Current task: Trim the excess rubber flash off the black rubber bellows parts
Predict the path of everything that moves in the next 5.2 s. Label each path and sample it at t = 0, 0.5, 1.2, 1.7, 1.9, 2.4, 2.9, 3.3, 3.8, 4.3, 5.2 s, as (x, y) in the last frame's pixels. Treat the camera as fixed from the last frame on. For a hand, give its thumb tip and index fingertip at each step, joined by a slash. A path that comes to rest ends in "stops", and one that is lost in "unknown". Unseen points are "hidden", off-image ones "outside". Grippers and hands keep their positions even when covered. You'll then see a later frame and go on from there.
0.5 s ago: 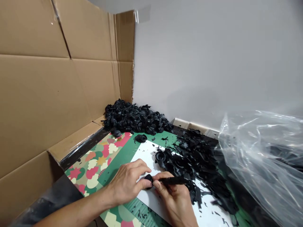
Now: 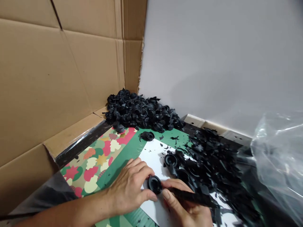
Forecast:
round black rubber bellows part: (154, 185) (155, 186) (155, 187) (154, 186) (155, 186) (154, 186) (153, 183) (166, 191) (170, 191) (174, 189) (172, 184)
black-handled trimming tool: (188, 196) (188, 195) (187, 194) (187, 195) (189, 192) (187, 194) (214, 186) (186, 184) (188, 182) (192, 183) (190, 178)
left hand: (155, 196)/(152, 181) (155, 192)/(154, 183) (156, 192)/(158, 184) (155, 190)/(157, 184) (155, 193)/(157, 183) (153, 194)/(157, 183) (150, 188)/(156, 180) (164, 202)/(168, 187) (164, 183)/(163, 185) (163, 183)/(167, 193) (164, 162)/(157, 174)

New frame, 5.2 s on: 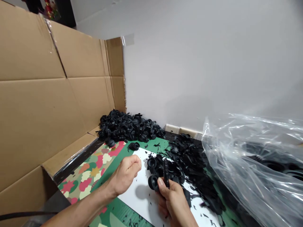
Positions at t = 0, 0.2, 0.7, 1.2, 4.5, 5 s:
black-handled trimming tool: (166, 175) (165, 175) (162, 176) (160, 174) (166, 173) (164, 173)
left hand: (142, 162)/(137, 171) (147, 168)/(142, 176) (148, 176)/(144, 172) (144, 179)/(150, 181) (155, 182)/(152, 173) (148, 175)/(151, 177)
right hand: (156, 175)/(155, 184) (155, 176)/(153, 183) (149, 180)/(149, 184) (149, 179)/(147, 180) (157, 172)/(155, 179) (156, 173)/(155, 186)

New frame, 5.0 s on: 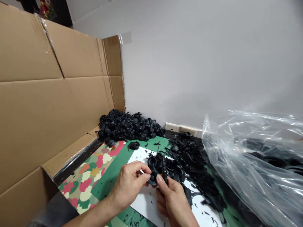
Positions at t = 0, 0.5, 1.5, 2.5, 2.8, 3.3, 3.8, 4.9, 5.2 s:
round black rubber bellows part: (153, 179) (153, 181) (153, 181) (157, 179) (156, 178) (156, 180) (156, 186) (156, 178) (156, 177)
left hand: (147, 174)/(151, 176) (146, 175)/(149, 184) (145, 170)/(145, 179) (149, 173)/(151, 182) (138, 158)/(135, 172) (149, 174)/(150, 185) (151, 178)/(149, 189) (141, 165)/(145, 168) (145, 166)/(144, 178)
right hand: (156, 172)/(155, 185) (156, 174)/(157, 186) (156, 173)/(155, 182) (158, 172)/(161, 182) (159, 172)/(160, 182) (157, 174)/(158, 186) (155, 176)/(155, 186) (160, 172)/(161, 186) (160, 171)/(159, 185)

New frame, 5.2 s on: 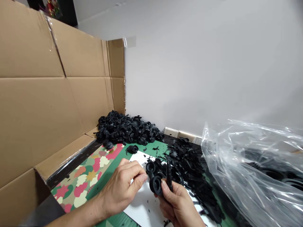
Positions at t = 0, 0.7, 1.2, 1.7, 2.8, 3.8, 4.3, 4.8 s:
round black rubber bellows part: (156, 185) (148, 168) (151, 177) (154, 179) (155, 185) (151, 181) stops
black-handled trimming tool: (169, 178) (174, 175) (173, 177) (168, 179) (171, 175) (168, 179) (178, 176) (200, 186)
left hand: (144, 173)/(143, 185) (150, 171)/(148, 177) (150, 165)/(150, 180) (153, 166)/(153, 173) (159, 190)/(162, 181) (150, 182)/(153, 179) (148, 180)/(153, 181) (151, 183)/(154, 185)
right hand: (160, 178)/(158, 193) (162, 174)/(157, 185) (161, 176)/(158, 176) (156, 177)/(155, 183) (162, 174)/(165, 193) (156, 180)/(158, 188) (167, 176)/(166, 180) (179, 177)/(176, 180)

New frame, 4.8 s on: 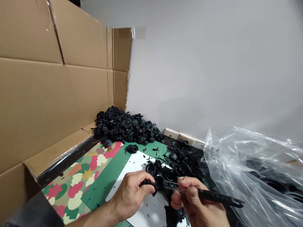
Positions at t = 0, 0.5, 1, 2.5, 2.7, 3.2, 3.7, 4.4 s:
black-handled trimming tool: (208, 195) (194, 193) (188, 187) (190, 191) (190, 191) (195, 184) (191, 191) (212, 188)
left hand: (152, 186)/(156, 189) (155, 187)/(156, 187) (154, 189)/(157, 189) (152, 188)/(158, 190) (152, 188)/(158, 192) (155, 189)/(156, 188) (155, 190)/(158, 190) (158, 194)/(158, 191)
right hand: (187, 184)/(180, 185) (169, 188)/(170, 186) (172, 181)/(168, 187) (167, 185)/(166, 183) (166, 186)/(166, 185) (183, 179)/(178, 182) (169, 185)/(168, 185) (195, 183)/(188, 184)

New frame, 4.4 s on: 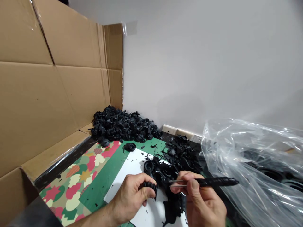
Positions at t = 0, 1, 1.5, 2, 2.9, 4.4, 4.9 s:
round black rubber bellows part: (150, 187) (151, 188) (151, 189) (154, 195) (153, 192) (150, 183) (147, 181)
black-handled trimming tool: (207, 182) (195, 193) (189, 191) (205, 201) (185, 189) (191, 178) (159, 186)
left hand: (155, 191)/(156, 188) (153, 190)/(156, 190) (152, 191)/(157, 192) (152, 196)/(158, 197) (153, 197)/(157, 198) (158, 188)/(154, 179) (146, 165)/(148, 188)
right hand: (191, 178)/(184, 179) (173, 185)/(169, 181) (170, 188)/(166, 186) (175, 185)/(172, 185) (169, 187)/(164, 186) (178, 180)/(171, 189) (152, 185)/(151, 193)

